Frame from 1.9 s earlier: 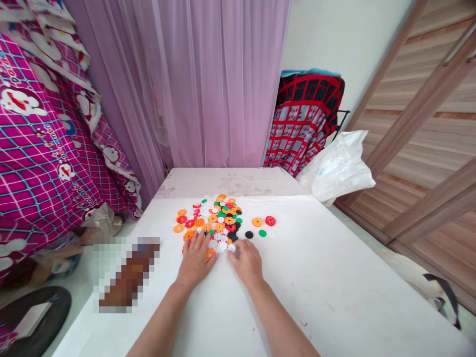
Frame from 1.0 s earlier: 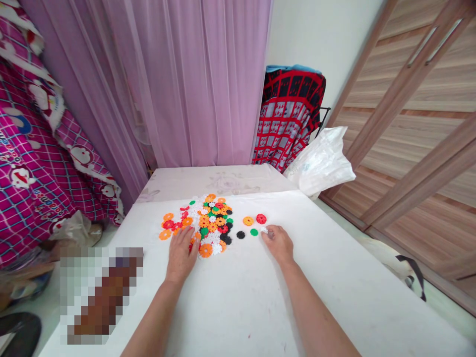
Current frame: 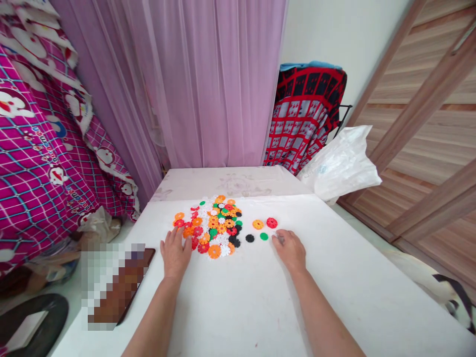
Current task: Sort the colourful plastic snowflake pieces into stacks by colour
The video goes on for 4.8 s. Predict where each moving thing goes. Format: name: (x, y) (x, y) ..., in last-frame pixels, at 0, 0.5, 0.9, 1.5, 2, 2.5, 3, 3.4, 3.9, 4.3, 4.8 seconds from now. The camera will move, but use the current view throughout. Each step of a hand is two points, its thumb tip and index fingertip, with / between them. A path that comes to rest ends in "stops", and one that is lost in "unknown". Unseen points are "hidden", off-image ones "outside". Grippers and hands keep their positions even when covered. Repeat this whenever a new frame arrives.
white snowflake stack: (275, 235) (275, 236) (275, 236) (275, 236) (273, 237) (274, 236) (274, 235) (280, 233) (300, 227) hidden hidden
left hand: (187, 237)/(184, 228) (186, 241)/(183, 232) (189, 238)/(184, 230) (184, 226)/(175, 221) (207, 214)/(202, 210) (201, 232)/(198, 224) stops
right hand: (275, 237)/(276, 234) (281, 241)/(282, 237) (282, 240)/(281, 234) (281, 239)/(278, 235) (278, 238)/(274, 234) (272, 238)/(271, 233) (273, 238)/(275, 232) (281, 234)/(282, 230) (299, 227)/(301, 224) (272, 228)/(275, 217) (273, 220)/(278, 211)

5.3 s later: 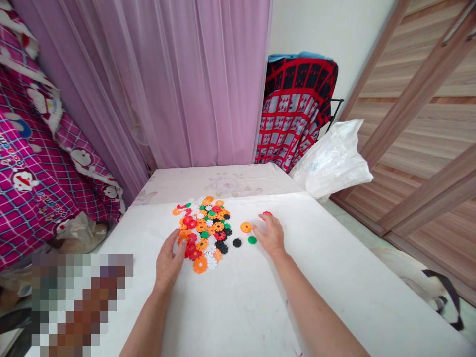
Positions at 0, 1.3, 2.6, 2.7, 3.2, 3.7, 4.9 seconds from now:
green snowflake piece: (252, 240) (251, 240) (277, 235) stops
black snowflake stack: (237, 243) (237, 243) (246, 240) (252, 237) (258, 236) stops
right hand: (256, 224)/(259, 216) (251, 231)/(249, 227) (244, 240)/(241, 240) (250, 237)/(248, 237) (268, 217)/(276, 205) (265, 217)/(268, 207) (271, 220)/(262, 211)

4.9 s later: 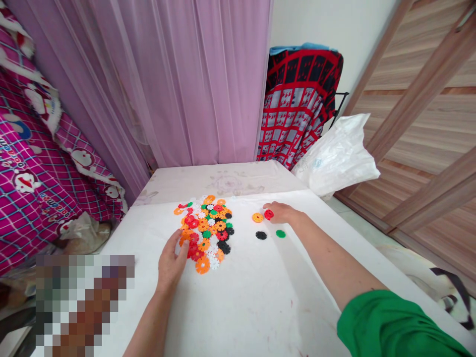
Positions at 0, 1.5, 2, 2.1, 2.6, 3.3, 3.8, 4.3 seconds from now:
white snowflake stack: hidden hidden (296, 226) (294, 226) (281, 224) (266, 224) (250, 229) (247, 231)
right hand: (273, 219)/(264, 209) (262, 236)/(259, 235) (297, 226)/(295, 221) (296, 229)/(293, 224) (282, 227)/(277, 221) (267, 229)/(262, 225) (253, 230)/(249, 232) (279, 234)/(276, 226)

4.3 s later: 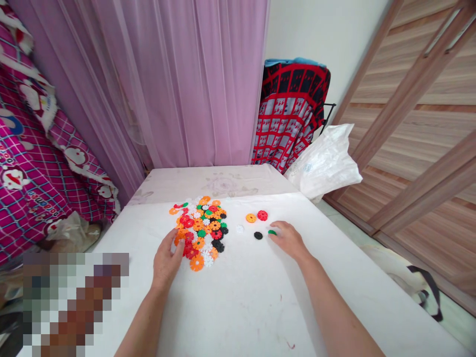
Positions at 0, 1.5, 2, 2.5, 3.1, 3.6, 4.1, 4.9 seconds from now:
left hand: (181, 239)/(177, 230) (182, 240)/(178, 231) (183, 239)/(179, 230) (183, 240)/(180, 231) (182, 240)/(178, 231) (183, 240)/(178, 231) (182, 240)/(178, 231) (182, 206)/(180, 201)
right hand: (272, 234)/(270, 226) (255, 234)/(253, 236) (256, 232)/(254, 235) (240, 231)/(237, 231) (271, 237)/(268, 242) (274, 237)/(269, 231) (270, 237)/(266, 233) (232, 206)/(230, 203)

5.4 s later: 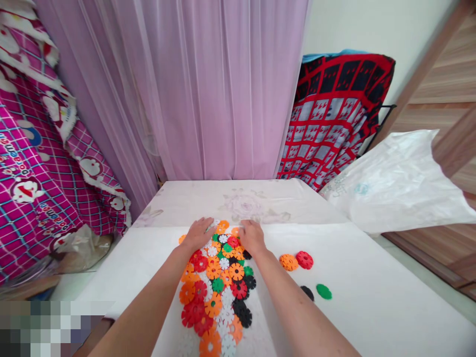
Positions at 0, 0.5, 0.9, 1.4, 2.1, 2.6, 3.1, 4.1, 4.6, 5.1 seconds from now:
pile of mixed snowflake pieces: (216, 283) (218, 295) (215, 296) (215, 292) (217, 290) (228, 295) (228, 283) (226, 290) stops
orange snowflake piece: hidden hidden hidden hidden hidden (259, 298) (259, 298) (266, 303) (291, 259) (290, 259)
left hand: (215, 227)/(214, 221) (228, 254)/(235, 247) (216, 235)/(214, 226) (196, 241)/(194, 231) (202, 266)/(200, 249) (223, 336)/(208, 288) (236, 327)/(226, 285) (194, 289)/(193, 269) stops
right hand: (243, 227)/(241, 224) (233, 246)/(229, 247) (221, 231)/(217, 225) (235, 243)/(231, 237) (243, 271)/(239, 260) (284, 325)/(273, 307) (260, 310)/(262, 292) (267, 312)/(270, 301) (288, 261)/(294, 257) (288, 265)/(294, 250)

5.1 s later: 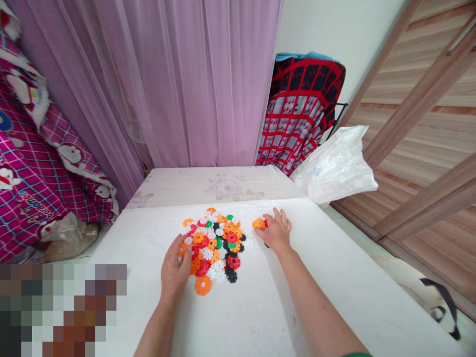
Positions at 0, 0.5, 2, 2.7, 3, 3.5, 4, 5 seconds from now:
green snowflake piece: (231, 245) (231, 245) (231, 245) (231, 245) (231, 245) (231, 245) (232, 244) (281, 238)
right hand: (258, 229)/(264, 218) (267, 231)/(263, 223) (252, 252)/(253, 249) (250, 249)/(251, 246) (255, 247)/(255, 245) (239, 247)/(238, 245) (232, 247)/(233, 242) (282, 241)/(285, 234)

